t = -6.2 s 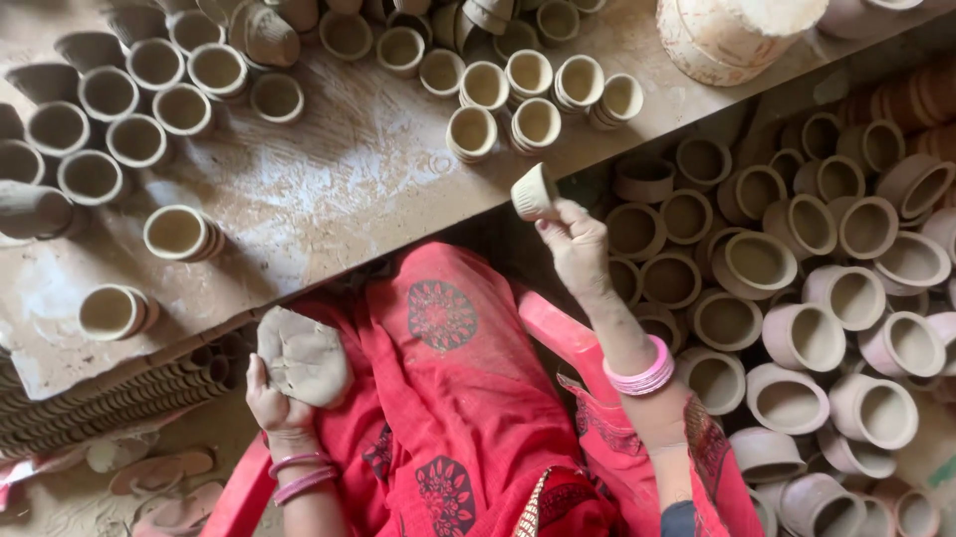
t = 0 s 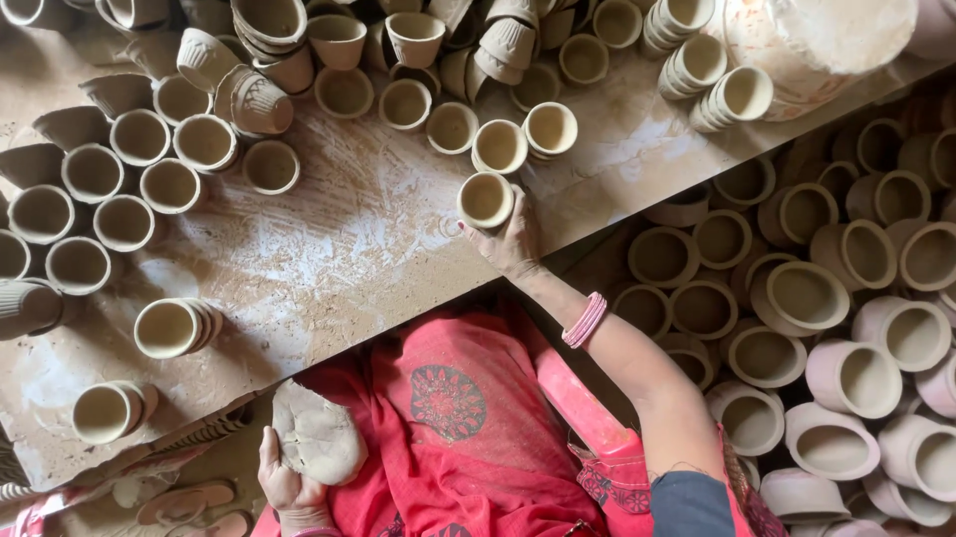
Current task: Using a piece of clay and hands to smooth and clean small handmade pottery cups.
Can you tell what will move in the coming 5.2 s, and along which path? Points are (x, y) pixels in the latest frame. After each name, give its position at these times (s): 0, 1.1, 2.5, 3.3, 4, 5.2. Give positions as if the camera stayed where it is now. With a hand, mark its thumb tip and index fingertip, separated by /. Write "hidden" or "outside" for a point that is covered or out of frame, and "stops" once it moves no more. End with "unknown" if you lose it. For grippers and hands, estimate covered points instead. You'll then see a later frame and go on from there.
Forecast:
flat grey clay smoothing pad: (317, 431) (317, 423) (324, 420) (319, 423) (334, 409) (314, 410)
stack of small clay cups: (485, 201) (550, 205) (646, 47) stops
stack of small clay cups: (550, 131) (550, 131) (562, 129) (661, 100) (674, 87) (674, 87)
stack of small clay cups: (499, 148) (499, 148) (499, 148) (499, 148) (499, 148) (680, 116)
left hand: (266, 428)/(289, 395) (265, 420)/(289, 389) (272, 413)/(296, 383) (270, 416)/(294, 388) (282, 404)/(304, 372) (259, 492)/(287, 456)
right hand: (461, 229)/(507, 183) (529, 227)/(574, 184) (548, 156)/(598, 114) (621, 118)/(695, 99) (490, 176)/(549, 117) (642, 131)/(714, 109)

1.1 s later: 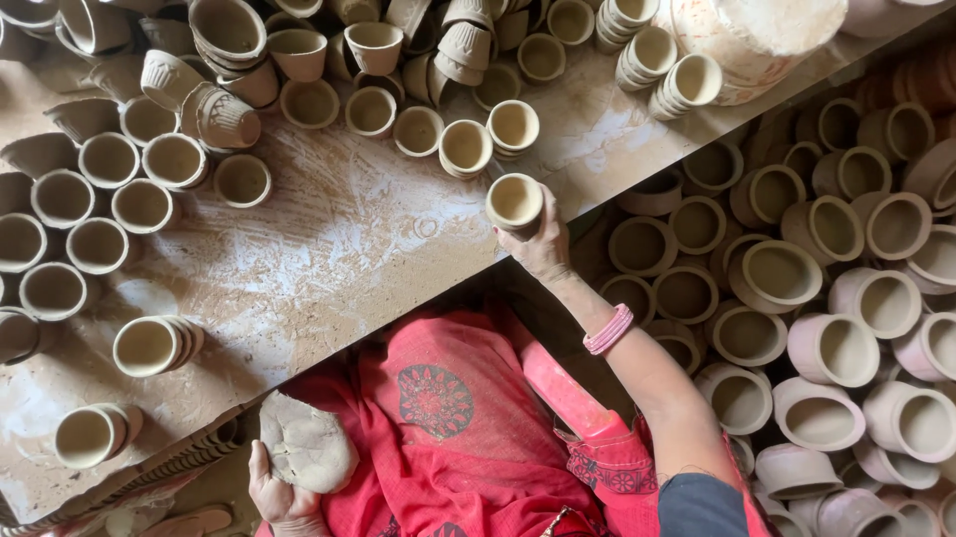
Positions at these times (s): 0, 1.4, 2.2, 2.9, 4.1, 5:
flat grey clay smoothing pad: (306, 442) (313, 438) (308, 441) (321, 426) (303, 429) (284, 415)
stack of small clay cups: (514, 204) (595, 45) stops
stack of small clay cups: (512, 128) (521, 129) (616, 94) (629, 81) stops
stack of small clay cups: (465, 148) (465, 148) (465, 148) (465, 148) (634, 107) (676, 97)
left hand: (252, 444)/(275, 410) (259, 436)/(282, 404) (257, 440)/(280, 409) (268, 426)/(289, 392) (252, 517)/(278, 478) (230, 422)/(250, 382)
right hand: (499, 228)/(538, 182) (511, 157)/(555, 112) (581, 114)/(649, 90) (457, 181)/(508, 119) (602, 125)/(667, 99) (432, 176)/(435, 168)

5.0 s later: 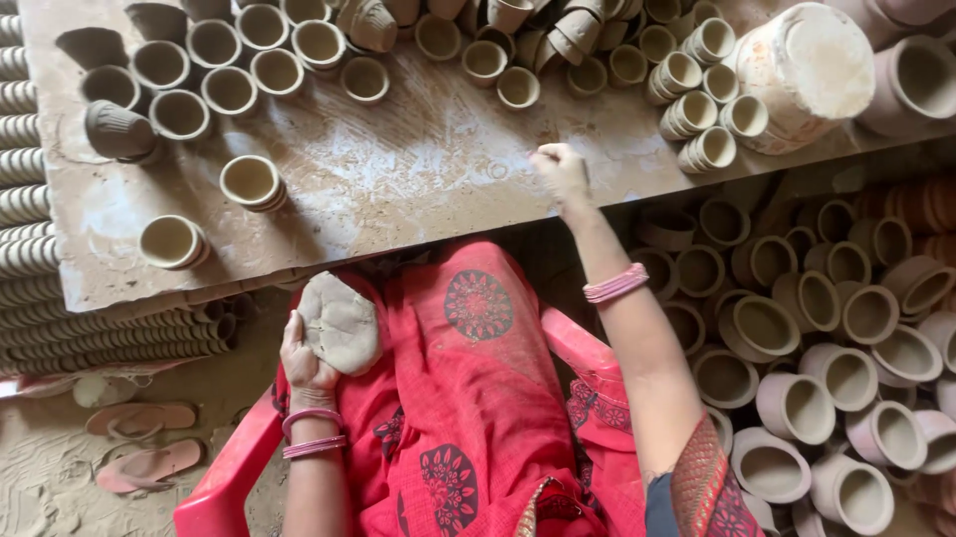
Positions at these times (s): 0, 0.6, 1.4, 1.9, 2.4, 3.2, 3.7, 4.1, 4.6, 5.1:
flat grey clay smoothing pad: (339, 322) (340, 330) (412, 342) (481, 350) (501, 352) (458, 373) (461, 359) (464, 349) (467, 337) hidden
small patterned clay cup: (517, 87) (514, 111) (555, 288) (506, 355) (516, 360) (531, 369) (534, 376) (536, 380) (508, 359) (503, 363)
left hand: (293, 311)/(318, 283) (293, 317)/(320, 291) (377, 327)/(407, 303) (451, 347)/(473, 304) (488, 330)/(463, 285) (428, 373)/(443, 315) (536, 346)/(516, 297) (506, 323)/(486, 281) (451, 349)/(458, 299) (504, 391)/(473, 337)
right hand: (535, 154)/(534, 151) (523, 137)/(523, 121) (594, 268)/(565, 260) (527, 359)/(515, 343) (512, 374)/(504, 363) (562, 322)/(541, 337) (584, 342)/(520, 337) (567, 312)/(537, 351) (539, 310)/(508, 320) (526, 351)/(504, 338)

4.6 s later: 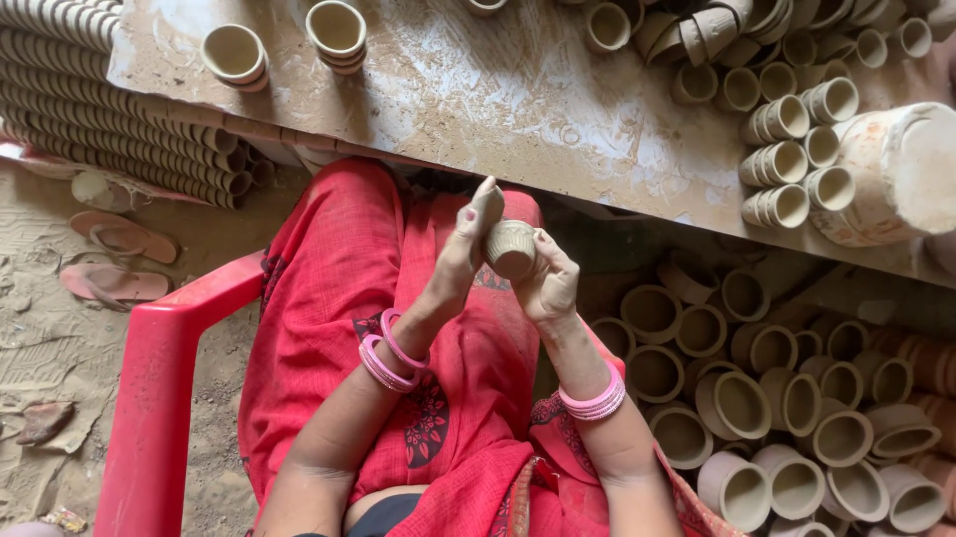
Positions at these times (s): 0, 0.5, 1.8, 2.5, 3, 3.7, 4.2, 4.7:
flat grey clay smoothing pad: (484, 212) hidden (467, 298) (449, 245) (467, 243) (470, 236) (461, 230) (459, 233)
left hand: (469, 208)/(489, 180) (506, 246)/(500, 191) (491, 242)/(500, 208) (503, 266)/(511, 224) (509, 271)/(517, 235) (494, 259)/(498, 225) (453, 221)/(476, 198) (490, 209)/(492, 170)
right hand: (552, 229)/(521, 225) (530, 245)/(515, 228) (507, 262)/(497, 242) (513, 256)/(502, 235) (522, 254)/(510, 228) (516, 260)/(500, 238) (497, 265)/(491, 245) (494, 274)/(485, 256)

